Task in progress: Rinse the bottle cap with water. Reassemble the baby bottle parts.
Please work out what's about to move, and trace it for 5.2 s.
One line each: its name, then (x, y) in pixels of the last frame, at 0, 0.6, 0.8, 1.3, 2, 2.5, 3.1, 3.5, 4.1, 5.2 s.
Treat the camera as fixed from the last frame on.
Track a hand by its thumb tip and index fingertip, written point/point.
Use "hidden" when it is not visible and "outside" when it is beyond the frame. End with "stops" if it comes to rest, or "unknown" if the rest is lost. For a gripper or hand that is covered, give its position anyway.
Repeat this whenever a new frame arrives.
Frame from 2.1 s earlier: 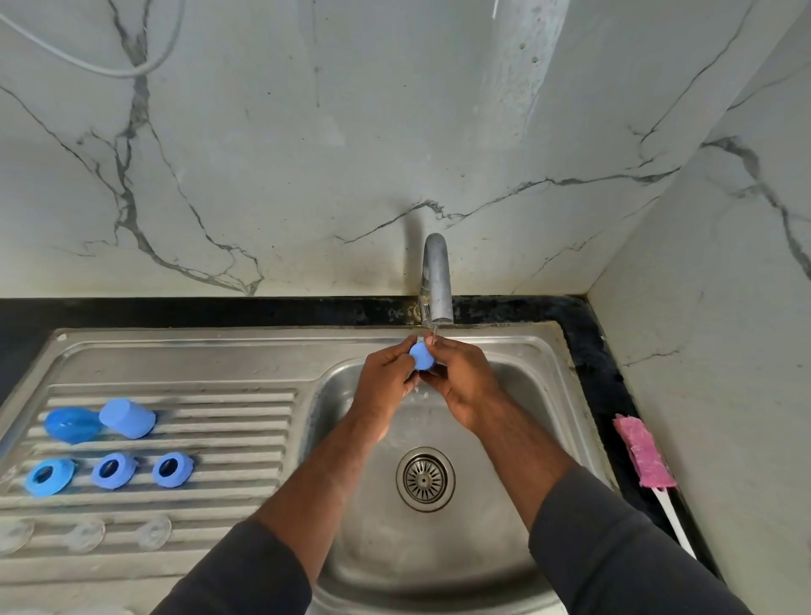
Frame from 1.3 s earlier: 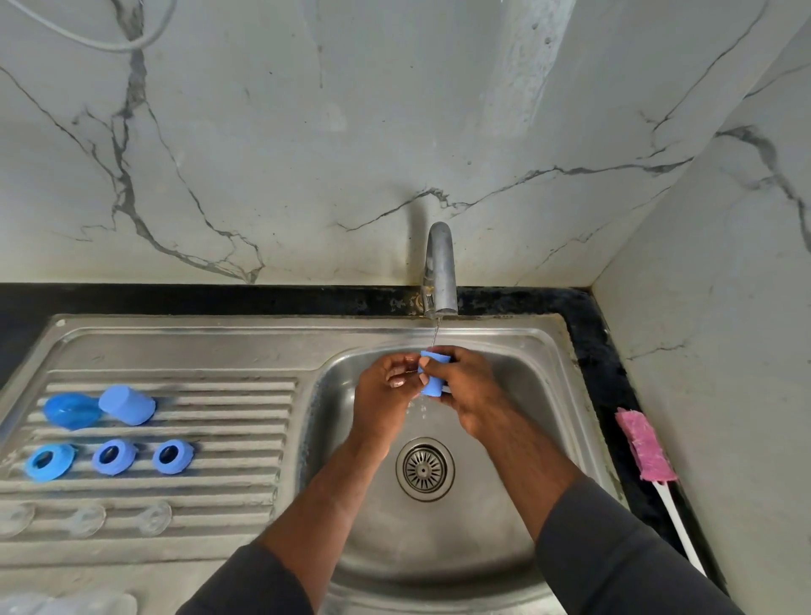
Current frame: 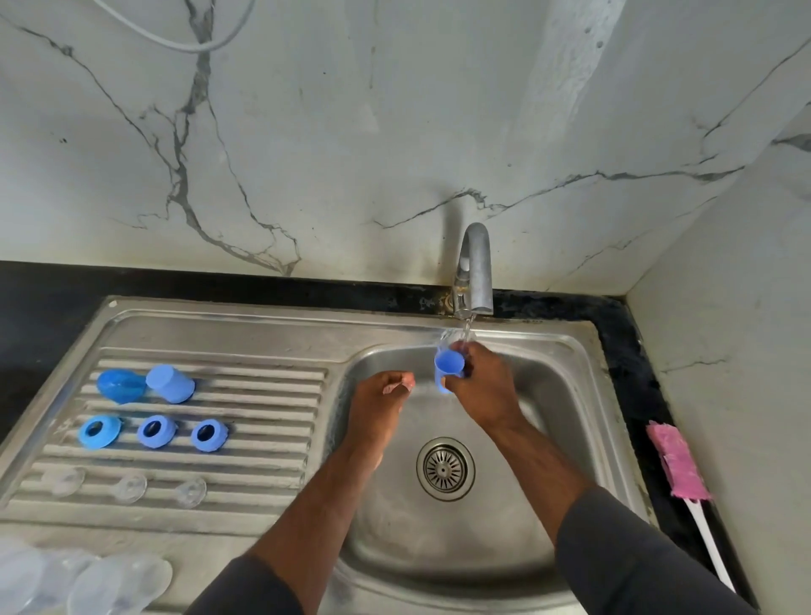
light blue bottle cap: (449, 368) (446, 356) (444, 375) (414, 415) (225, 382) (216, 387) stops
left hand: (411, 383)/(417, 383) (443, 377)/(431, 354) (457, 394)/(445, 369) (415, 428)/(417, 398) (173, 425)/(183, 372) (185, 401)/(191, 378) (426, 345)/(422, 320) (445, 330)/(456, 316) (427, 407)/(433, 388) outside/(226, 591)
right hand: (444, 372)/(451, 346) (452, 362)/(459, 344) (459, 377)/(449, 378) (431, 425)/(428, 395) (230, 397)/(225, 371) (234, 391)/(231, 364) (454, 380)/(446, 381) (465, 371)/(452, 364) (456, 408)/(444, 395) (290, 563)/(279, 564)

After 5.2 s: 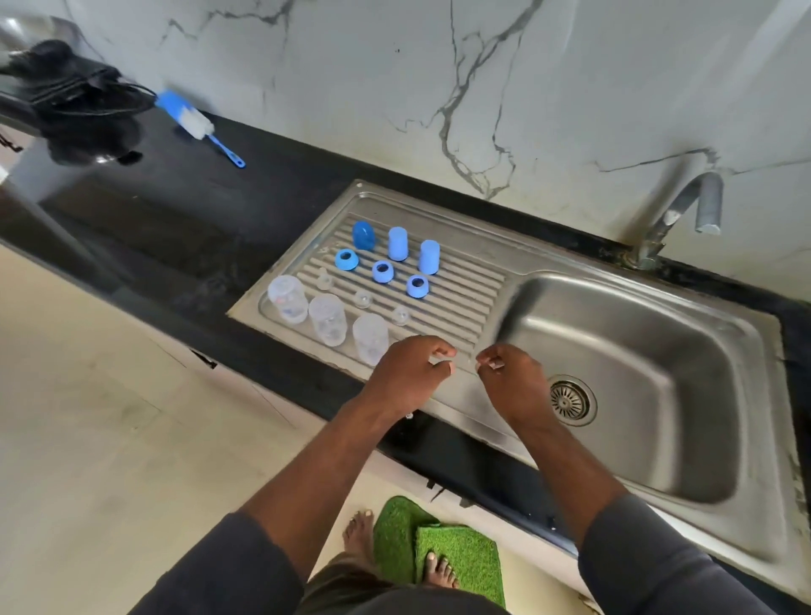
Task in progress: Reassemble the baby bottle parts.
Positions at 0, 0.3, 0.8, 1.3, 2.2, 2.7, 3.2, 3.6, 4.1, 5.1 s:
light blue screw ring: (417, 285) (417, 285) (417, 285) (419, 289) (462, 238) (501, 253) (522, 265) (523, 270) (518, 249) (515, 219)
clear bottle nipple: (400, 314) (400, 314) (399, 314) (450, 317) (496, 262) (520, 258) (526, 265) (524, 259) (522, 250) (531, 224)
left hand: (451, 360)/(454, 350) (404, 305)/(414, 302) (375, 260)/(382, 263) (410, 275)/(417, 274) (454, 231)/(464, 231) (493, 249)/(507, 239) (524, 260)/(537, 252) (522, 258)/(537, 255) (517, 235)/(541, 234) (535, 229)/(533, 198)
right hand: (483, 365)/(477, 361) (440, 328)/(432, 324) (400, 306)/(397, 298) (454, 303)/(458, 308) (485, 261)/(499, 249) (530, 250)/(528, 237) (531, 259)/(546, 251) (526, 265)/(535, 255) (556, 239)/(540, 239) (538, 221)/(543, 221)

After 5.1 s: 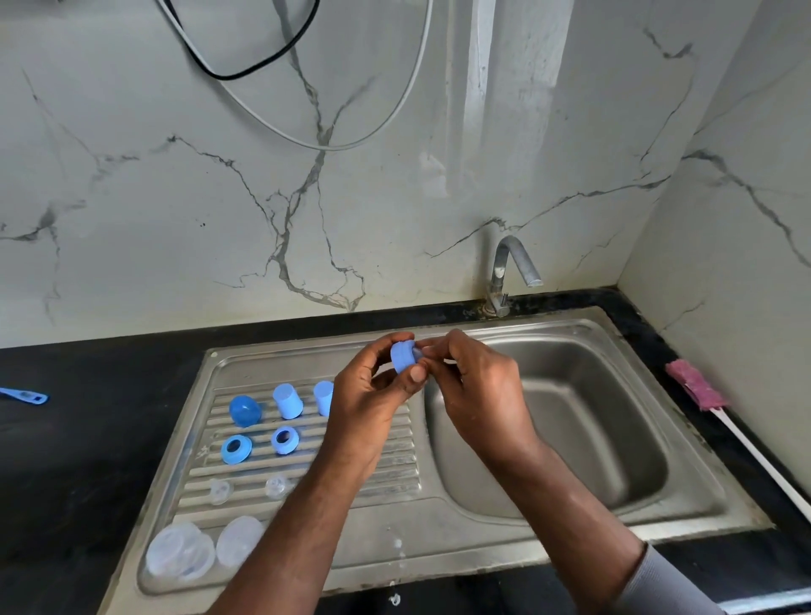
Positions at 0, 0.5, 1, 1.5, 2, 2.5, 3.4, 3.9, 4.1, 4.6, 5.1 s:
light blue screw ring: (404, 356) (408, 368) (406, 373) (409, 362) (388, 380) (344, 417) (355, 471) (350, 401) (347, 393) (339, 406) (330, 421)
clear bottle nipple: (419, 355) (427, 356) (421, 368) (431, 363) (408, 377) (367, 414) (375, 460) (371, 395) (370, 385) (358, 405) (354, 416)
clear baby bottle: (315, 539) (315, 539) (315, 539) (315, 539) (315, 539) (315, 539) (326, 537) (292, 425) (299, 413) (291, 413) (281, 430)
left hand: (431, 368)/(412, 337) (413, 365)/(414, 350) (412, 373)/(414, 363) (420, 385)/(411, 350) (402, 383)/(401, 374) (336, 403)/(351, 405) (325, 543)/(331, 506) (259, 412)/(279, 412) (269, 394)/(292, 391) (267, 389)/(288, 389) (257, 406)/(281, 405)
right hand: (428, 356)/(432, 355) (428, 370)/(417, 347) (425, 373)/(415, 354) (432, 372)/(421, 349) (420, 374)/(408, 371) (352, 431)/(346, 400) (369, 486)/(354, 454) (365, 419)/(353, 381) (362, 411)/(350, 372) (342, 368)/(345, 401) (349, 376)/(348, 403)

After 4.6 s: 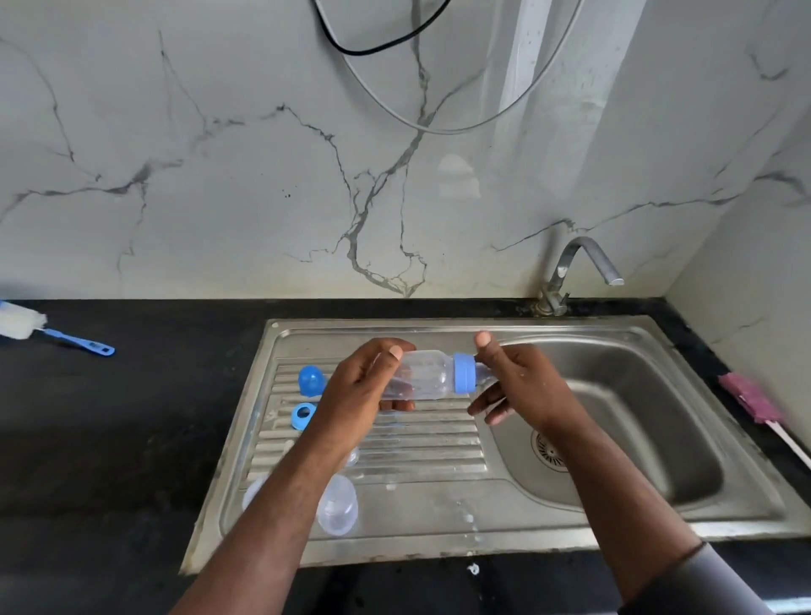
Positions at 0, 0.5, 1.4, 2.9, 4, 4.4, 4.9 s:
light blue bottle cap: (395, 372) (395, 372) (395, 372) (395, 372) (449, 289) (445, 311) (435, 327)
light blue screw ring: (464, 373) (458, 384) (459, 385) (374, 357) (404, 328) (428, 334) (424, 354)
clear bottle nipple: (484, 373) (483, 382) (483, 383) (380, 338) (414, 309) hidden hidden
clear baby bottle: (418, 375) (410, 388) (415, 391) (365, 377) (385, 357) (405, 360) (409, 382)
left hand: (392, 351)/(410, 353) (384, 366)/(404, 368) (398, 370)/(410, 370) (385, 378)/(363, 363) (399, 353)/(396, 334) (424, 364)/(414, 318) (428, 384)/(416, 346)
right hand: (478, 336)/(463, 370) (491, 342)/(468, 372) (458, 399)/(454, 373) (403, 334)/(396, 332) (461, 285)/(459, 268) (457, 313)/(452, 287) (443, 325)/(438, 298)

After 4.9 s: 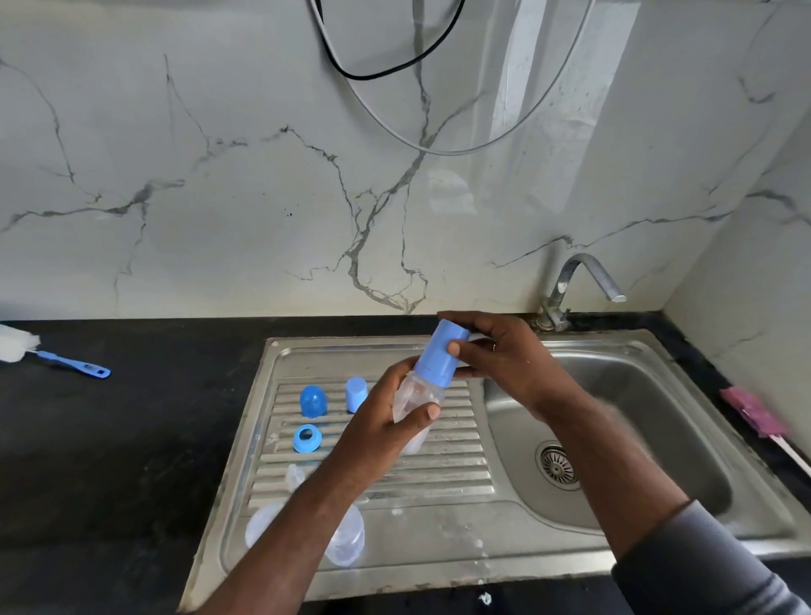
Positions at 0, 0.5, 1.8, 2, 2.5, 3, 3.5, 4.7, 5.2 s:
light blue bottle cap: (444, 347) (428, 352) (421, 317) stops
light blue screw ring: (432, 374) (420, 377) (420, 332) stops
clear baby bottle: (417, 403) (410, 405) (418, 350) stops
light blue screw ring: hidden hidden (358, 428) (358, 428) (358, 428) (356, 431) (364, 423) (374, 414) (388, 406)
clear bottle nipple: (352, 474) (352, 474) (352, 474) (352, 474) (354, 472) (384, 454) (407, 434) (386, 411) (391, 403)
left hand: (438, 406)/(424, 366) (426, 402)/(406, 359) (362, 398)/(367, 385) (342, 406)/(355, 396) (322, 434)/(333, 418) (347, 423)/(347, 415) (362, 430)/(362, 414) (365, 409)/(379, 399) (371, 407)/(389, 396)
right hand: (451, 345)/(445, 318) (415, 386)/(420, 367) (430, 357)/(442, 338) (418, 395)/(419, 379) (359, 474)/(348, 456) (391, 449)/(389, 444) (405, 443)/(407, 426) (383, 420)/(393, 406) (395, 426)/(390, 392)

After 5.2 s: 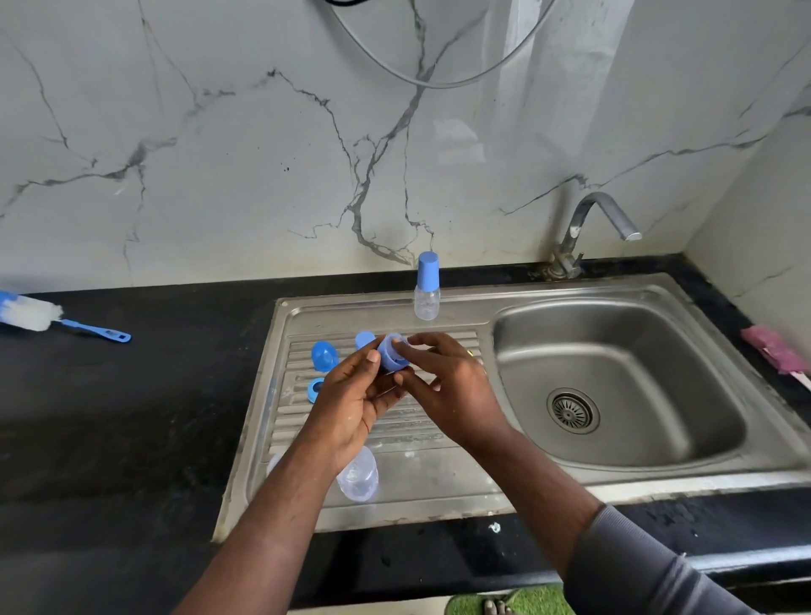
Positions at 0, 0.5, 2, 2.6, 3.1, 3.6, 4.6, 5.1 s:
light blue screw ring: (394, 353) (396, 365) (385, 330) (391, 348) (393, 349) (391, 343) (400, 356) (377, 359)
clear bottle nipple: (398, 351) hidden (398, 328) (409, 346) (407, 343) (413, 336) (414, 339) (379, 336)
left hand: (377, 355)/(395, 344) (399, 363)/(408, 349) (394, 341)/(396, 315) (403, 363)/(400, 333) (406, 351)/(397, 333) (407, 361)/(396, 328) (386, 332)/(412, 349) (355, 339)/(396, 362)
right hand: (401, 372)/(395, 340) (406, 377)/(393, 369) (405, 333)/(405, 334) (416, 341)/(411, 326) (407, 350)/(411, 344) (413, 352)/(410, 331) (419, 349)/(416, 336) (393, 355)/(384, 345)

